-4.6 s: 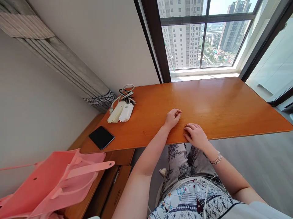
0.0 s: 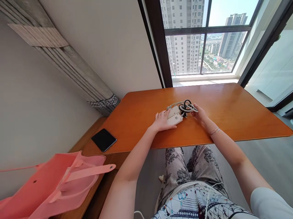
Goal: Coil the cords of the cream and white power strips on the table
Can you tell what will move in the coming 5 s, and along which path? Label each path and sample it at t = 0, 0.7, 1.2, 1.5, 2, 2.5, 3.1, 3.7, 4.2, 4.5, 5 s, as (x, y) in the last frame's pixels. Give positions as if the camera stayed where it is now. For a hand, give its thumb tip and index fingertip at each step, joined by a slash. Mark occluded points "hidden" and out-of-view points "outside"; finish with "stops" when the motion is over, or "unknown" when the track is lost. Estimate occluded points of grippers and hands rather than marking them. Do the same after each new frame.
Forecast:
cream power strip with black cord: (172, 112) (164, 117) (161, 118) (160, 119) (171, 115) (170, 115) (170, 116) (169, 116) (169, 116) (166, 117) (165, 118)
white power strip with pale grey cord: (174, 120) (176, 124) (174, 125) (173, 125) (172, 125) (171, 125) (171, 125) (170, 126) (173, 126) (167, 128) (165, 129)
left hand: (176, 125)/(170, 109) (180, 109)/(182, 107) (180, 110)/(181, 108) (176, 108)/(177, 107) (167, 104)/(168, 104) (163, 104)/(164, 104) (162, 104)/(162, 104) (153, 106)/(154, 104) (158, 106)/(160, 102) (190, 118)/(189, 103) (185, 117)/(186, 103)
right hand: (192, 103)/(190, 107) (192, 106)/(190, 106) (195, 105)/(191, 106) (198, 103)/(191, 106) (193, 106)/(191, 106) (189, 110)/(191, 107) (187, 111)/(189, 109) (189, 112)/(187, 108) (191, 105)/(189, 108) stops

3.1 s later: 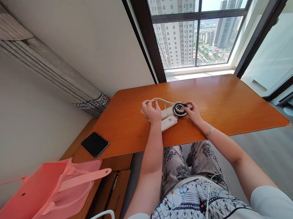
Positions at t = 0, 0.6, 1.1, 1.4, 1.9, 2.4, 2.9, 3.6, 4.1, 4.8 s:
cream power strip with black cord: (165, 114) (164, 114) (164, 114) (161, 115) (160, 116) (159, 117) (157, 117) (156, 117) (157, 117) (159, 117)
white power strip with pale grey cord: (168, 123) (167, 124) (169, 124) (162, 126) (161, 127) (161, 127) (172, 124) (172, 123) (161, 127) (161, 127)
left hand: (155, 101)/(155, 101) (146, 104)/(146, 101) (151, 104)/(153, 99) (187, 114)/(184, 99) (182, 114)/(181, 99) (182, 109)/(181, 107) (177, 108)/(175, 102) (176, 109)/(175, 107) (182, 114)/(181, 104) (184, 118)/(186, 110)
right hand: (183, 108)/(185, 105) (185, 108)/(182, 105) (186, 101)/(185, 104) (187, 102)/(184, 102) (187, 103)/(186, 101) (187, 103)/(186, 100) (180, 115)/(185, 98) (193, 100)/(194, 100) (197, 96)/(197, 97) (228, 99)/(228, 96)

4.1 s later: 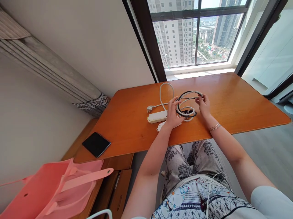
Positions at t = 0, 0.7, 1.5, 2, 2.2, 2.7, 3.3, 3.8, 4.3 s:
cream power strip with black cord: (158, 116) (160, 117) (149, 116) (146, 117) (145, 117) (143, 118) (142, 118) (140, 119) (139, 118)
left hand: (184, 113)/(182, 102) (185, 117)/(187, 109) (172, 106)/(171, 107) (167, 103)/(168, 105) (164, 102)/(166, 103) (155, 102)/(158, 102) stops
right hand: (198, 95)/(198, 96) (229, 98)/(229, 94) (220, 92)/(218, 89) (190, 103)/(189, 104) (196, 101)/(198, 96) (204, 95)/(204, 94) (198, 102)/(198, 97) (218, 87)/(219, 86) (251, 72)/(251, 70)

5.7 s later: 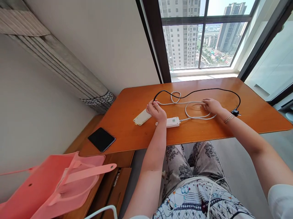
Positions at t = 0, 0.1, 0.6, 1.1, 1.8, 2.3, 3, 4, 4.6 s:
cream power strip with black cord: (143, 117) (142, 117) (146, 114) (147, 116) (149, 116) stops
left hand: (152, 102)/(156, 101) (152, 102)/(156, 101) (159, 102)/(164, 102) (169, 103)/(172, 106) (178, 102)/(182, 104) (174, 106)/(179, 107) (186, 125)/(186, 115) (189, 129)/(189, 123) (207, 145)/(203, 143)
right hand: (204, 104)/(200, 101) (204, 103)/(203, 98) (219, 100)/(225, 93) (232, 100)/(234, 101) (217, 108)/(211, 98) (203, 126)/(200, 125) (200, 119)/(201, 107) (191, 126)/(186, 120) (187, 102)/(184, 98)

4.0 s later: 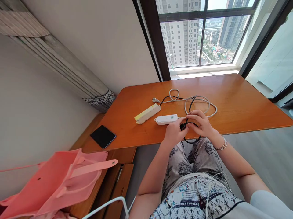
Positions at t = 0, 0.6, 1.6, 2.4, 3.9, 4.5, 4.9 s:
left hand: (187, 127)/(188, 120) (205, 142)/(201, 140) (172, 115)/(175, 122) (170, 119)/(173, 127) (170, 114)/(173, 123) (167, 115)/(171, 124) (167, 117)/(172, 125)
right hand: (189, 123)/(184, 117) (184, 100)/(182, 95) (202, 112)/(197, 117) (205, 106)/(204, 115) (199, 118)/(193, 123) (196, 119)/(191, 118) (194, 118)/(189, 116)

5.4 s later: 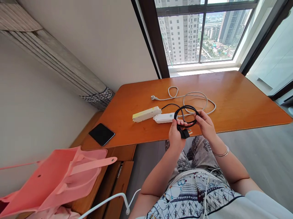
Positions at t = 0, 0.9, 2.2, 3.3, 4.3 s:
cream power strip with black cord: (147, 114) (147, 114) (161, 109) (187, 118) (189, 121)
left hand: (174, 115)/(179, 124) (178, 116)/(177, 117) (179, 129)/(184, 123) (145, 104)/(145, 99) (165, 106)/(167, 114)
right hand: (194, 115)/(194, 116) (197, 124)/(197, 125) (177, 102)/(177, 103) (183, 110)/(171, 112) (181, 107)/(175, 110)

